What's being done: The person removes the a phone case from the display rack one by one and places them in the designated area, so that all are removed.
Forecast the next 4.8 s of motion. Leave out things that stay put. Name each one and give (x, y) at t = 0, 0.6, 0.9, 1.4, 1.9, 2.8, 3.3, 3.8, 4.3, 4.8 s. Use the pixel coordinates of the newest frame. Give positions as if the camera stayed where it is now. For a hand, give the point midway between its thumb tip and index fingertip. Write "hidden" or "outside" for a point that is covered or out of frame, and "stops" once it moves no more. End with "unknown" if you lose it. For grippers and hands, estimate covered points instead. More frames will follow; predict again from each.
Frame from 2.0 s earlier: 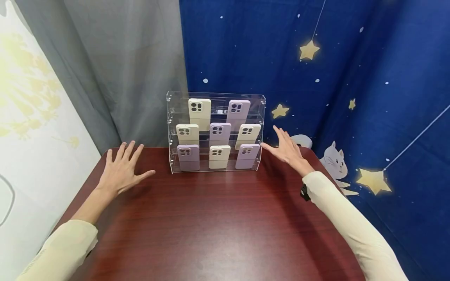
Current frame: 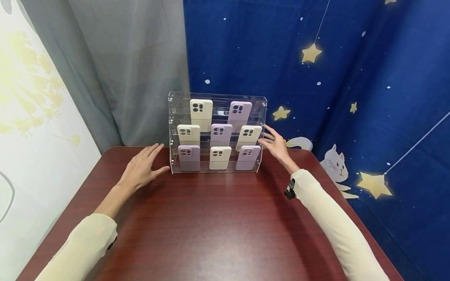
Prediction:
purple phone case: (190, 158) (190, 158) (190, 158) (190, 158) (189, 158) (188, 155) (181, 146) (163, 151) (148, 172) (141, 189)
left hand: (161, 156) (167, 154) (170, 151) (171, 151) (175, 151) (172, 146) (163, 135) (144, 137) (130, 156) (127, 171)

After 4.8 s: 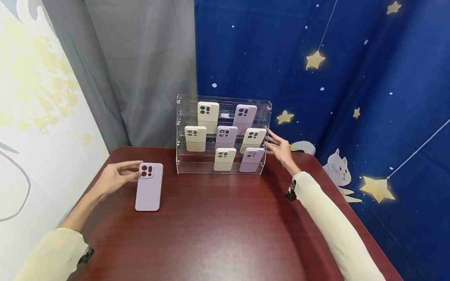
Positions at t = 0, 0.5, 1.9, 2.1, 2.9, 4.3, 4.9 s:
purple phone case: (149, 187) (148, 189) (147, 196) stops
left hand: (136, 169) (137, 173) (140, 175) (143, 172) (166, 158) (206, 153) (214, 153)

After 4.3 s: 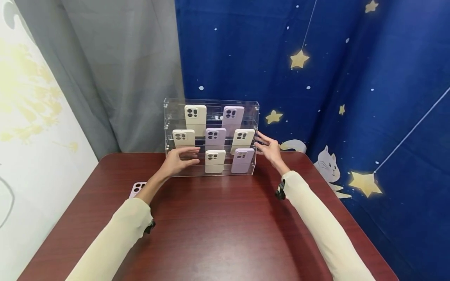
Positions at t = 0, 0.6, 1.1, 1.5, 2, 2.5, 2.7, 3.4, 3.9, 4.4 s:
cream phone case: (215, 162) (215, 162) (215, 161) (216, 161) (213, 156) (201, 151) (193, 153) (168, 172) (161, 185) (159, 188)
left hand: (195, 155) (203, 155) (204, 155) (207, 154) (201, 148) (187, 142) (178, 142) (154, 158) (149, 169) (148, 170)

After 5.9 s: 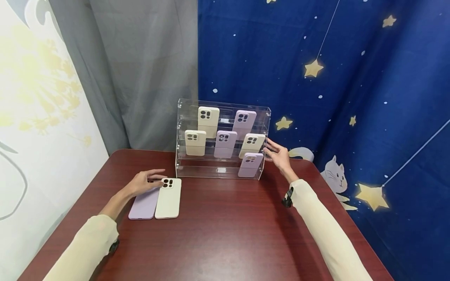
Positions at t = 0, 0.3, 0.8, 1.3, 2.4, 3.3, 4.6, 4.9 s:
left hand: (159, 178) (159, 177) (160, 178) (165, 172) (201, 162) (223, 161) (242, 159) (243, 158)

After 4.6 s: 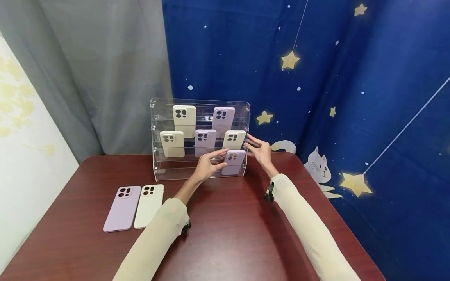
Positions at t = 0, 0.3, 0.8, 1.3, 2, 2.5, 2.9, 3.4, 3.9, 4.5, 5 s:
purple phone case: (233, 162) (233, 163) (233, 162) (229, 158) (215, 153) (199, 157) (189, 163) (181, 173) (177, 184) (174, 187) (173, 190)
left hand: (223, 157) (225, 156) (225, 155) (220, 150) (201, 144) (186, 147) (175, 152) (167, 162) (165, 171) (162, 173) (161, 174)

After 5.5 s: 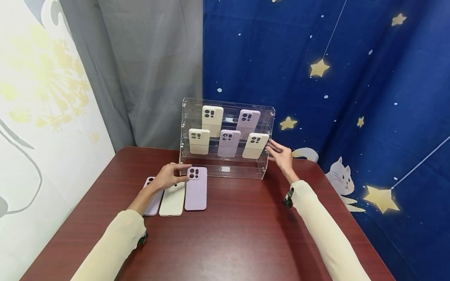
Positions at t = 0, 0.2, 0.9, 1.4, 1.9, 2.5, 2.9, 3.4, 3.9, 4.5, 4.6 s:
purple phone case: (196, 188) (196, 190) (194, 195) stops
left hand: (185, 173) (185, 175) (185, 179) (183, 177) (182, 172) (179, 163) (175, 156) (176, 148) stops

